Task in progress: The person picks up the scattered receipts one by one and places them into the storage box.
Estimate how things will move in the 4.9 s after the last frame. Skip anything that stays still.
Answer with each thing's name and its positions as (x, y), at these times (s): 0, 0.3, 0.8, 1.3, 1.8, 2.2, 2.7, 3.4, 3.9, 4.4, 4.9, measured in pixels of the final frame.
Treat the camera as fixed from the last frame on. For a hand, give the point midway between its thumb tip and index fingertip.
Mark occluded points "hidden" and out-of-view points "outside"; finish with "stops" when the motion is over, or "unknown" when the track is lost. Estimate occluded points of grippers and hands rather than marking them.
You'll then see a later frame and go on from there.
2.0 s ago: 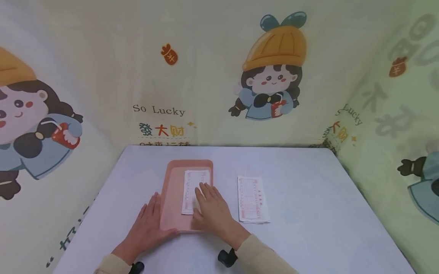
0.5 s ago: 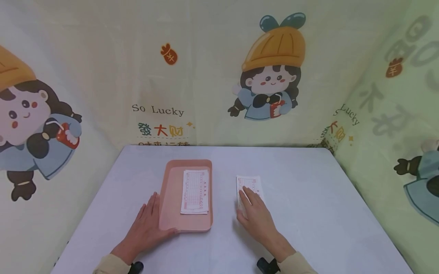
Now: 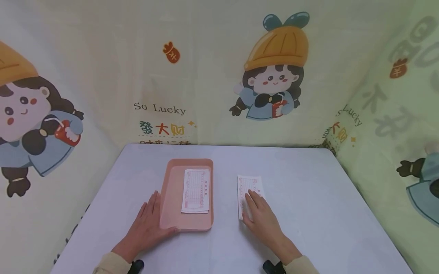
right hand: (245, 206) (247, 210) (246, 213) (244, 214) (244, 216) (245, 216) (248, 214) (248, 213) (247, 212) (248, 211) (251, 208)

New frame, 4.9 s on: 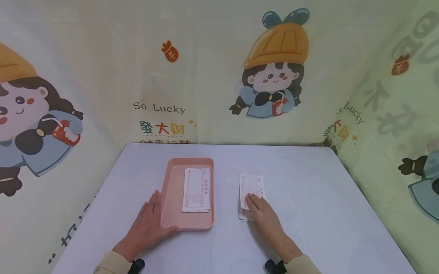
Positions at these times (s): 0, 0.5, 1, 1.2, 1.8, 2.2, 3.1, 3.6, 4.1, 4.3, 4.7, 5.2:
white receipt with red print: (253, 191) (253, 189) (251, 186) (248, 183) (232, 178) (222, 177) (200, 185) (198, 186) (198, 187) (197, 189) stops
right hand: (252, 207) (252, 204) (249, 200) (247, 198) (231, 191) (219, 191) (197, 198) (193, 200) (191, 202) (190, 202) (194, 202) (208, 197)

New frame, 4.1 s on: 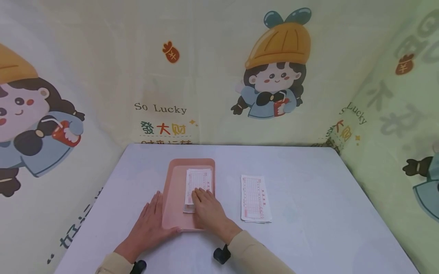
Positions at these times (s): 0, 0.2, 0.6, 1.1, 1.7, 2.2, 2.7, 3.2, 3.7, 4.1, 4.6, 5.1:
right hand: (192, 203) (191, 203) (195, 203) (209, 198) (224, 198) (234, 199) (243, 201) (250, 204) (254, 207) (253, 210) (251, 213) (251, 215)

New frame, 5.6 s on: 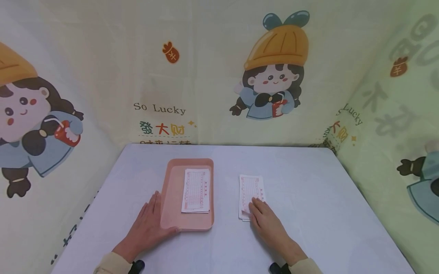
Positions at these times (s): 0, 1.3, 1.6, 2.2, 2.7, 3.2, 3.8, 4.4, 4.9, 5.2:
white receipt with red print: (252, 195) (252, 193) (252, 193) (252, 192) (250, 190) (248, 186) (235, 181) (221, 181) (209, 184) (202, 184)
right hand: (251, 212) (253, 210) (254, 210) (254, 208) (254, 205) (251, 201) (238, 195) (223, 195) (210, 198) (204, 199)

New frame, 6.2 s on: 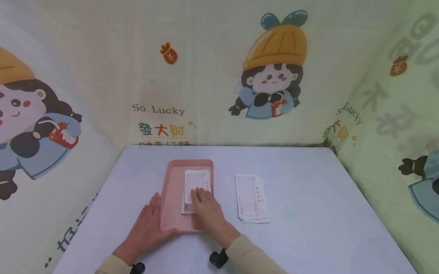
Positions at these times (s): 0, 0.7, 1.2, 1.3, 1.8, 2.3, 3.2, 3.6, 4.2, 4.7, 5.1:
right hand: (193, 201) (200, 202) (216, 201) (219, 201) (232, 203) (241, 206) (248, 214) stops

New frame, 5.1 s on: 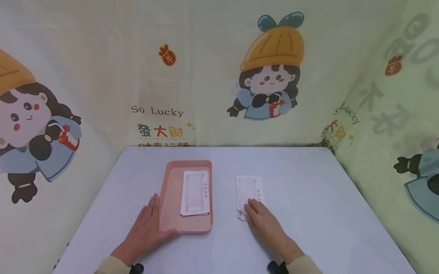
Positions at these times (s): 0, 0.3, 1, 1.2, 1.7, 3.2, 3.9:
white receipt with red print: (250, 195) (249, 195) (249, 194) (249, 193) (249, 193) (240, 185) (231, 182)
right hand: (246, 215) (246, 214) (247, 211) (249, 210) (250, 209) (241, 200) (233, 196)

